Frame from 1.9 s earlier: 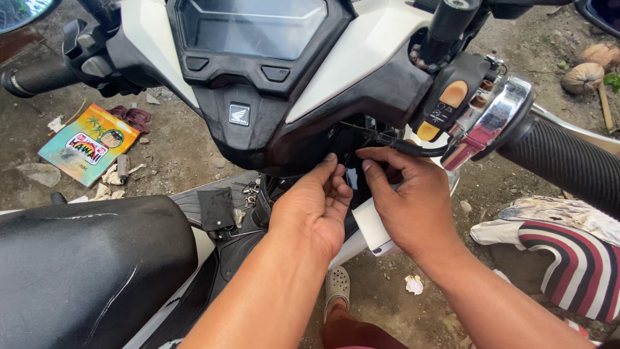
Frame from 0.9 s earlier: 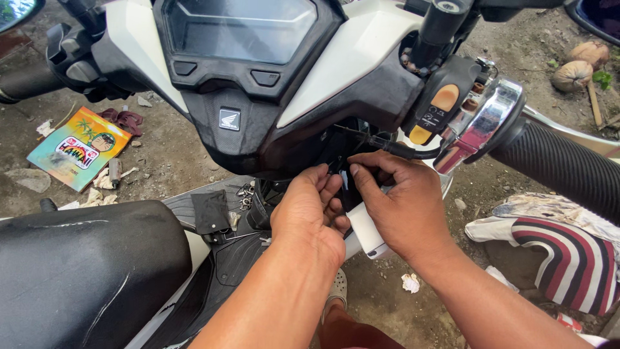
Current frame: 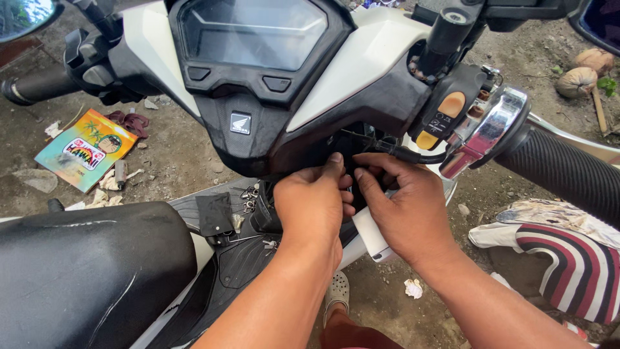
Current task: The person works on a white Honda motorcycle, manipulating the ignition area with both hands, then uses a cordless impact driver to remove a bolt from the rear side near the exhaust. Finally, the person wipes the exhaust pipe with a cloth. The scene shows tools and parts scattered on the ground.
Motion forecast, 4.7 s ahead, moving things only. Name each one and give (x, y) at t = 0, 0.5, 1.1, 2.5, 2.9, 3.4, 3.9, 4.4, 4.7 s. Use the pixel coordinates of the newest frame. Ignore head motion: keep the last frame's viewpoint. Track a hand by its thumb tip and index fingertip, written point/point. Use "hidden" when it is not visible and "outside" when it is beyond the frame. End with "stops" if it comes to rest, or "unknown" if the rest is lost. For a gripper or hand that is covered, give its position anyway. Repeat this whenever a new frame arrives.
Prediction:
left hand: (337, 155)/(346, 174) (338, 155)/(344, 167) (324, 175)/(328, 161) (332, 174)/(336, 183) (319, 165)/(327, 174) (327, 160)/(335, 168) (330, 154)/(338, 164) (336, 155)/(344, 173) (332, 152)/(343, 170)
right hand: (360, 176)/(357, 159) (352, 181)/(345, 165) (355, 178)/(349, 160) (355, 178)/(351, 157) (367, 169)/(364, 150) (367, 167)/(362, 155) stops

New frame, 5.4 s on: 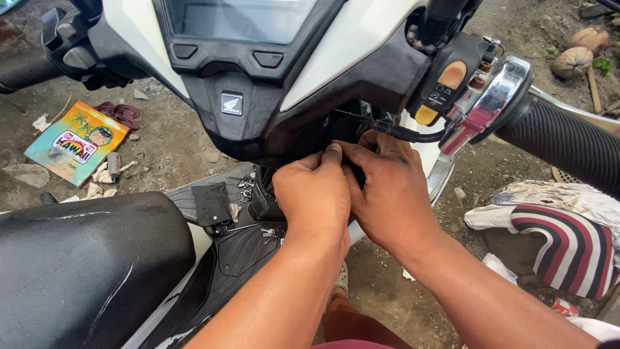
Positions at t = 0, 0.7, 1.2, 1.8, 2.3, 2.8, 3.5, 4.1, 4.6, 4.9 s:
left hand: (335, 144)/(347, 156) (328, 156)/(336, 167) (317, 173)/(323, 150) (323, 156)/(324, 150) (323, 159)/(324, 160) (327, 180)/(321, 177) (314, 155)/(308, 165) (328, 152)/(325, 161) (321, 151)/(318, 141) (325, 155)/(325, 149)
right hand: (340, 168)/(338, 145) (343, 163)/(330, 142) (338, 160)/(329, 142) (339, 161)/(338, 138) (338, 163)/(336, 146) (338, 171)/(326, 159) (356, 150)/(356, 139) (359, 151)/(357, 143) (330, 155)/(329, 141) (329, 149)/(331, 133)

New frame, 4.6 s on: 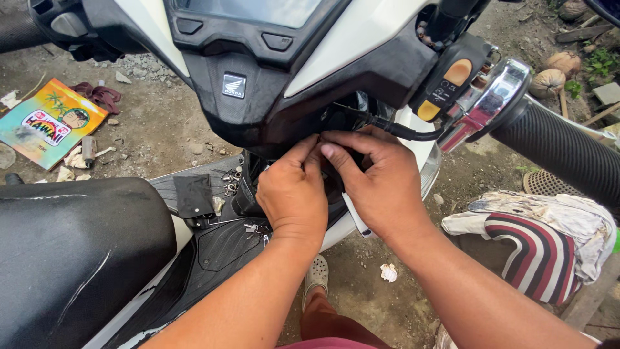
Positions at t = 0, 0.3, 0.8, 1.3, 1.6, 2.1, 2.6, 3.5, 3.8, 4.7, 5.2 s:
small metal Allen key: hidden hidden hidden hidden hidden hidden hidden (258, 205) hidden hidden (319, 140)
left hand: (318, 142)/(315, 133) (320, 148)/(321, 141) (318, 151)/(318, 142) (311, 146)/(326, 145) (309, 144)/(320, 150) (294, 152)/(308, 165) (278, 141)/(290, 158) (252, 151)/(275, 158) (285, 134)/(306, 150) (318, 132)/(330, 137) (329, 142)/(332, 145)
right hand: (328, 146)/(327, 133) (327, 141)/(330, 126) (324, 142)/(321, 129) (308, 137)/(317, 133) (312, 136)/(323, 140) (313, 120)/(327, 145) (316, 148)/(324, 147) (297, 128)/(291, 152) (297, 136)/(305, 147) (326, 160)/(324, 157) (348, 156)/(350, 156)

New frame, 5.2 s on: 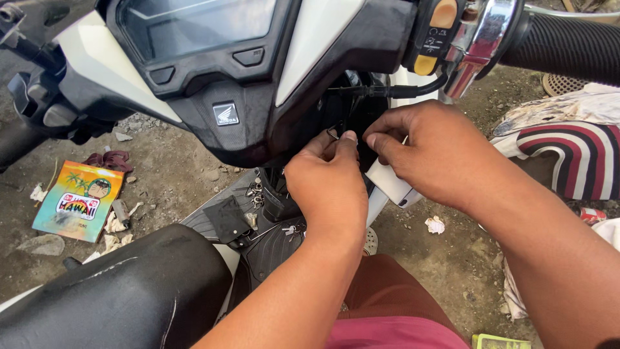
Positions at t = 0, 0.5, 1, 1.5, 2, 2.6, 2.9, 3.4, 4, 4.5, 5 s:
scooter handlebar with dashboard: (207, 67) (207, 67) (207, 67) (207, 67) (207, 67) (231, 66) (253, 93) (386, 94) (329, 82) (369, 84) (297, 78)
small metal Allen key: (332, 134) (332, 131) (337, 134) (335, 129) (333, 124) (303, 153) (343, 198) hidden hidden hidden hidden
left hand: (343, 133)/(346, 134) (342, 126)/(353, 131) (344, 138)/(353, 138) (340, 142)/(339, 132) (330, 133)/(344, 146) (297, 175)/(322, 190) (325, 208)/(345, 216) (397, 259)/(408, 255) (414, 301)/(428, 304) (405, 313)/(425, 333) outside
right hand: (368, 140)/(368, 138) (374, 141)/(374, 140) (360, 141)/(348, 119) (358, 144)/(347, 124) (413, 137)/(401, 127) outside outside outside/(601, 199) (576, 246)/(497, 252) (509, 311)/(474, 304) outside/(323, 348)

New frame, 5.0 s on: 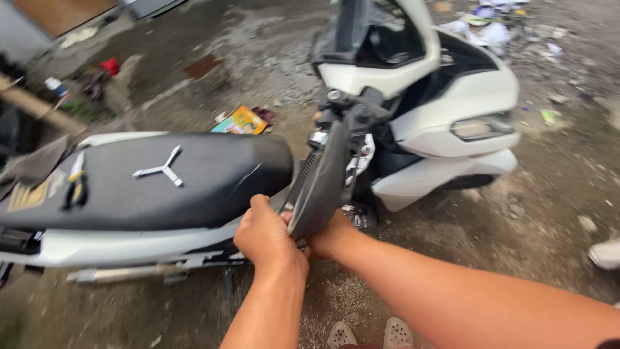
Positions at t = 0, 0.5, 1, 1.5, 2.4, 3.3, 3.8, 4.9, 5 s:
scooter handlebar with dashboard: (356, 53) (366, 46) (365, 49) (360, 38) (371, 35) (341, 35) (296, 40) (319, 23) (316, 24)
left hand: (263, 197)/(273, 205) (259, 206)/(272, 219) (273, 221)/(287, 228) (324, 226)/(338, 231) (309, 221)/(323, 228) (330, 179)/(350, 193) (271, 192)/(279, 200) (342, 118)/(359, 121) (357, 90)/(374, 101)
right hand: (282, 219)/(286, 211) (288, 201)/(296, 205) (302, 200)/(300, 206) (344, 192)/(347, 203) (367, 184)/(365, 197) (358, 131)/(358, 139) (370, 190)/(373, 210) (431, 110)/(421, 137) (445, 83)/(428, 101)

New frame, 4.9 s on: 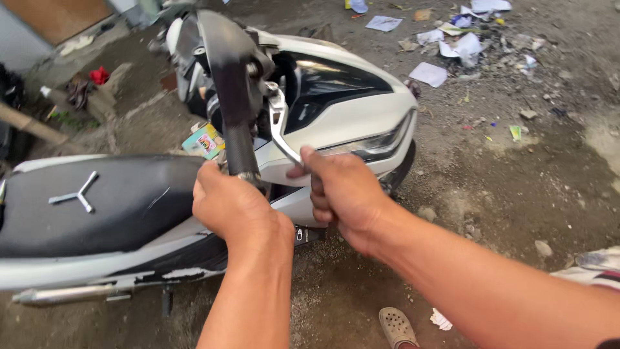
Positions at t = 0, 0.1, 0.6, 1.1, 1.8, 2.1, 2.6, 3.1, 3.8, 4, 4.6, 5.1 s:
scooter handlebar with dashboard: (199, 58) (193, 61) (209, 55) (229, 60) hidden hidden hidden hidden hidden hidden hidden hidden
small metal Allen key: hidden hidden hidden hidden (145, 261) (123, 260) (108, 232) (115, 208) (113, 221) hidden hidden hidden
chrome Y-shaped socket wrench: (79, 195) (79, 195) (79, 195) (79, 195) (79, 195) (79, 195) (79, 195) (68, 144) outside outside outside (46, 287)
left hand: (210, 159)/(229, 162) (218, 133)/(238, 144) (270, 149)/(286, 183) (239, 215)/(245, 220) (124, 247)/(134, 250) (94, 253)/(109, 252) (86, 223)/(106, 217) (95, 204)/(110, 200) (90, 211)/(105, 205) (71, 241)/(84, 232) (87, 279)/(97, 270) (148, 255)/(163, 249)
right hand: (308, 150)/(299, 177) (319, 122)/(306, 139) (370, 91)/(353, 98) (307, 187)/(301, 195) (166, 236)/(168, 242) (137, 225)/(140, 231) (150, 189)/(157, 189) (155, 173)/(163, 166) (113, 192)/(117, 193) (80, 230)/(85, 227) (90, 272)/(96, 271) (152, 282)/(160, 280)

